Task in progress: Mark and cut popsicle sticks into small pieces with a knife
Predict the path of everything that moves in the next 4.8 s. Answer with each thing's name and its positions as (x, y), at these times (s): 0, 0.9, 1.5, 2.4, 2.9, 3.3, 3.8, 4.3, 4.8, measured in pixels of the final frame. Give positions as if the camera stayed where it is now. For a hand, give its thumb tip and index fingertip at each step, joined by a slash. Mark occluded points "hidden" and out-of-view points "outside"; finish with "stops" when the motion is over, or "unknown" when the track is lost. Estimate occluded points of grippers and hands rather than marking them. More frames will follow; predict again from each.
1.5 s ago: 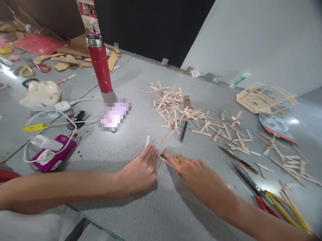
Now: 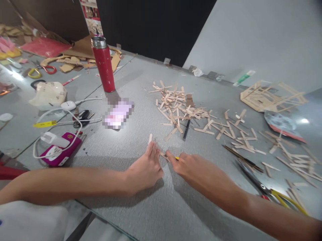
yellow utility knife: (177, 159) (187, 157) (201, 164) (208, 170) (192, 165) (184, 164) (179, 163) (176, 159) (176, 158)
marked popsicle stick: (163, 155) (166, 147) (176, 152) (183, 152) (167, 160) (167, 159) (165, 159) (164, 158) (163, 156)
left hand: (157, 169)/(159, 156) (159, 151)/(161, 145) (166, 153)/(170, 155) (163, 161)/(167, 161) (160, 151)/(161, 152) (164, 169)/(162, 153) (161, 167)/(162, 153) (158, 169)/(162, 156) (156, 169)/(159, 156)
right hand: (186, 163)/(170, 157) (197, 163)/(172, 147) (205, 164)/(202, 147) (207, 167)/(209, 149) (202, 173)/(177, 153) (190, 171)/(169, 155) (188, 170)/(168, 155) (185, 162)/(169, 157) (186, 163)/(169, 157)

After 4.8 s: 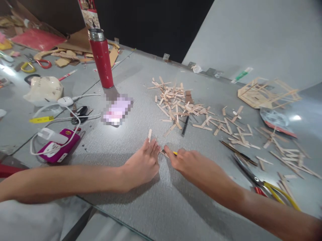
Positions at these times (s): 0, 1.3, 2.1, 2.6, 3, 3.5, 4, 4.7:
yellow utility knife: (175, 153) (182, 156) (179, 157) (180, 155) (180, 155) (180, 154) (175, 155) (176, 155)
right hand: (185, 158)/(168, 152) (191, 163)/(168, 149) (188, 163)/(167, 150) (190, 162)/(167, 149) (191, 162)/(167, 149) (190, 162)/(167, 149) (184, 160)/(167, 152) (184, 160)/(165, 150)

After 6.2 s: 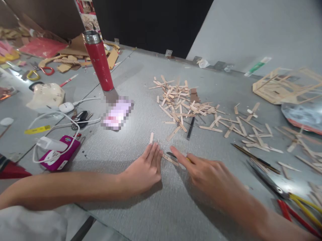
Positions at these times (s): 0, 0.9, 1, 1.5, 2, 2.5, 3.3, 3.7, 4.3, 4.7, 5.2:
yellow utility knife: (189, 161) (181, 162) (177, 160) (176, 158) (179, 160) (190, 163) (220, 181) (220, 183) (216, 181) (197, 170) (181, 165)
marked popsicle stick: (170, 159) (165, 157) (164, 156) (164, 156) (165, 158) (164, 152) (188, 166) (190, 169) (189, 169) (175, 160) (164, 152)
left hand: (155, 169)/(161, 153) (156, 168)/(161, 153) (157, 169)/(162, 154) (157, 169)/(161, 156) (156, 167)/(161, 153) (164, 152)/(165, 145) (175, 163)/(172, 175) (182, 170)/(177, 177) (177, 168)/(177, 175) (172, 159)/(170, 168) (162, 159)/(156, 158)
right hand: (200, 169)/(172, 149) (190, 168)/(169, 156) (189, 167)/(168, 157) (185, 166)/(170, 160) (189, 167)/(173, 159) (205, 171)/(174, 153) (217, 186)/(207, 164) (218, 188)/(210, 167) (217, 187)/(207, 165) (201, 177)/(188, 157) (191, 175)/(170, 152)

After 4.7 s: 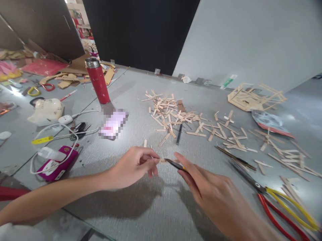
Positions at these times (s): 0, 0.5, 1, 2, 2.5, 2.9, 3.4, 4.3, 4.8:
yellow utility knife: (185, 170) (173, 168) (173, 168) (172, 170) (177, 168) (170, 167) (186, 168) (208, 166) (208, 166)
marked popsicle stick: (164, 161) (157, 157) (159, 165) stops
slim dark metal tool: (236, 158) (236, 158) (236, 158) (236, 158) (236, 158) (236, 158) (236, 158) (224, 151) (168, 168)
left hand: (161, 160)/(161, 168) (155, 163)/(150, 163) (156, 177)/(154, 178) (165, 182)/(163, 156) (164, 182)/(162, 155) (163, 180)/(162, 155) stops
right hand: (186, 174)/(175, 157) (181, 177)/(162, 156) unknown

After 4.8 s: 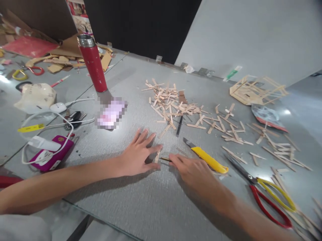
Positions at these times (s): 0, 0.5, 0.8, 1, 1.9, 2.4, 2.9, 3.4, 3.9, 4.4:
right hand: (183, 165)/(170, 164) (181, 164)/(169, 165) (180, 164)/(170, 166) (180, 164)/(169, 166) (178, 165)/(170, 167) (174, 166)/(170, 170) unknown

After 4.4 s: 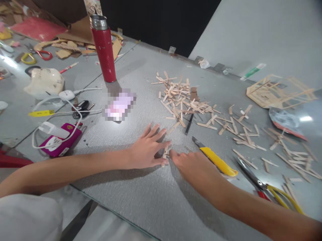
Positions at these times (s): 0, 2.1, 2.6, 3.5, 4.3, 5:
marked popsicle stick: (166, 153) (166, 153) (166, 153) (166, 153) (166, 154) (174, 153)
slim dark metal tool: hidden (169, 155) (170, 156) hidden hidden (179, 150)
left hand: (168, 163)/(170, 145) (167, 165)/(169, 145) (169, 165)/(169, 145) (167, 164)/(168, 145) (167, 165)/(168, 144) (175, 161)/(166, 152)

